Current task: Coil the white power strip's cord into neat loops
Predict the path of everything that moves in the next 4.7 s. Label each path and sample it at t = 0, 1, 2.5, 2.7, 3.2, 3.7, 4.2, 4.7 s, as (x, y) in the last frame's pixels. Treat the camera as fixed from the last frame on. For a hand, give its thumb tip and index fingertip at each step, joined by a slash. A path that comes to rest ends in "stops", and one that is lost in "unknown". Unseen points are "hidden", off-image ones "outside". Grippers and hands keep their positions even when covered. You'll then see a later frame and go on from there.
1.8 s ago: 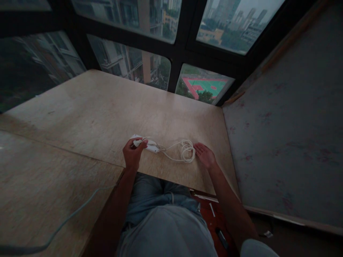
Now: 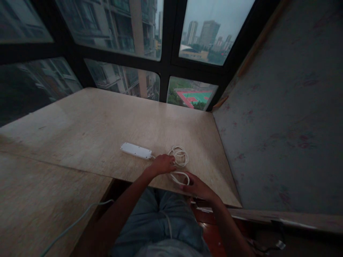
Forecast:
left hand: (174, 168)/(174, 163) (164, 147)/(161, 142) (165, 158)/(167, 147) (166, 161)/(168, 150) (170, 158)/(168, 150) (173, 154)/(173, 148) (173, 151)/(173, 142) (170, 141)/(163, 138)
right hand: (180, 187)/(176, 174) (184, 165)/(184, 160) (174, 156)/(172, 151) (175, 153)/(173, 150) (176, 152)/(172, 150) (184, 159)/(189, 149) (169, 163)/(173, 146) (174, 162)/(179, 147)

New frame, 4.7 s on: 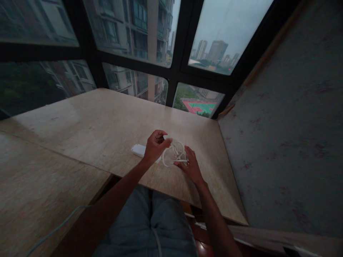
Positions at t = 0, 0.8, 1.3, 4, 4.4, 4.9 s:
white power strip with cord: (140, 151) (157, 155) (193, 156) (168, 143) (169, 147) (163, 144)
left hand: (173, 139)/(166, 135) (182, 120)/(173, 119) (124, 107)/(119, 111) unknown
right hand: (175, 163)/(182, 148) (154, 158)/(164, 148) (187, 149)/(188, 146) (165, 152)/(167, 143) (165, 155)/(171, 145) (162, 153)/(160, 145)

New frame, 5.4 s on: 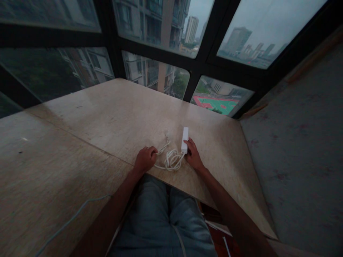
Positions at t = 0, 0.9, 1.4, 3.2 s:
white power strip with cord: (185, 141) (185, 138) (193, 133) (185, 115)
left hand: (154, 153)/(157, 153) (159, 154)/(163, 150) (144, 163)/(149, 151) (189, 172)/(188, 159)
right hand: (186, 153)/(183, 142) (182, 150)/(185, 139) (189, 141)/(196, 136) (193, 132)/(190, 120)

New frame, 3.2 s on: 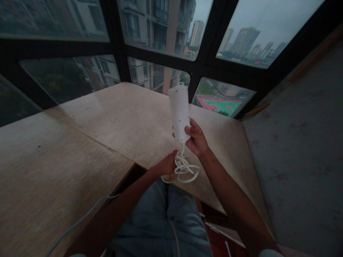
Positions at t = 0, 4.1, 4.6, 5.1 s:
white power strip with cord: (180, 114) (143, 138) stops
left hand: (185, 169)/(185, 157) (163, 156)/(162, 156) (189, 165)/(190, 163) (187, 168)/(189, 167)
right hand: (185, 129)/(184, 118) (165, 153)/(159, 148) (228, 170)/(224, 168) (225, 172)/(220, 170)

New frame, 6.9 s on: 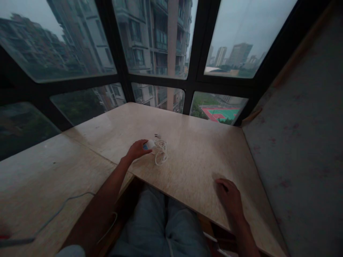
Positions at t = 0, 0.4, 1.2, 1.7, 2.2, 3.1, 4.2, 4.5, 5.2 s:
white power strip with cord: (146, 146) (160, 144) (161, 147) (152, 156) (148, 156) (153, 156) (156, 153) stops
left hand: (152, 150)/(150, 143) (169, 148)/(165, 138) (167, 150)/(161, 141) (156, 160)/(157, 150) (156, 159)/(157, 151) (215, 173)/(215, 172) (212, 168)/(211, 169) (210, 167)/(209, 170) (213, 166)/(212, 167)
right hand: (220, 185)/(216, 182) (220, 184)/(215, 180) (230, 165)/(226, 167) (224, 164)/(223, 162) (210, 173)/(207, 163) (202, 180)/(197, 175) (215, 167)/(214, 175) (216, 166)/(213, 172) (213, 168)/(208, 169)

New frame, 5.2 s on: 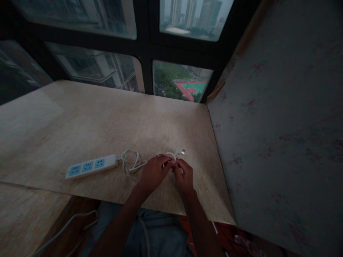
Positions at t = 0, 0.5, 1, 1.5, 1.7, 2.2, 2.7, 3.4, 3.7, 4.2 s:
left hand: (173, 162)/(174, 162) (169, 166)/(170, 167) (173, 161)/(174, 162) (175, 165)/(176, 170) (173, 167)/(174, 169) (171, 170)/(172, 170) (167, 171)/(167, 173) (169, 176)/(163, 157) (166, 171)/(166, 162) (165, 163)/(168, 162)
right hand: (174, 164)/(170, 165) (177, 158)/(175, 162) (175, 160)/(173, 162) (181, 158)/(180, 166) (180, 158)/(179, 166) (179, 158)/(178, 167) (180, 156)/(179, 165) (179, 157)/(180, 158) (179, 157)/(180, 157) (180, 162)/(183, 157)

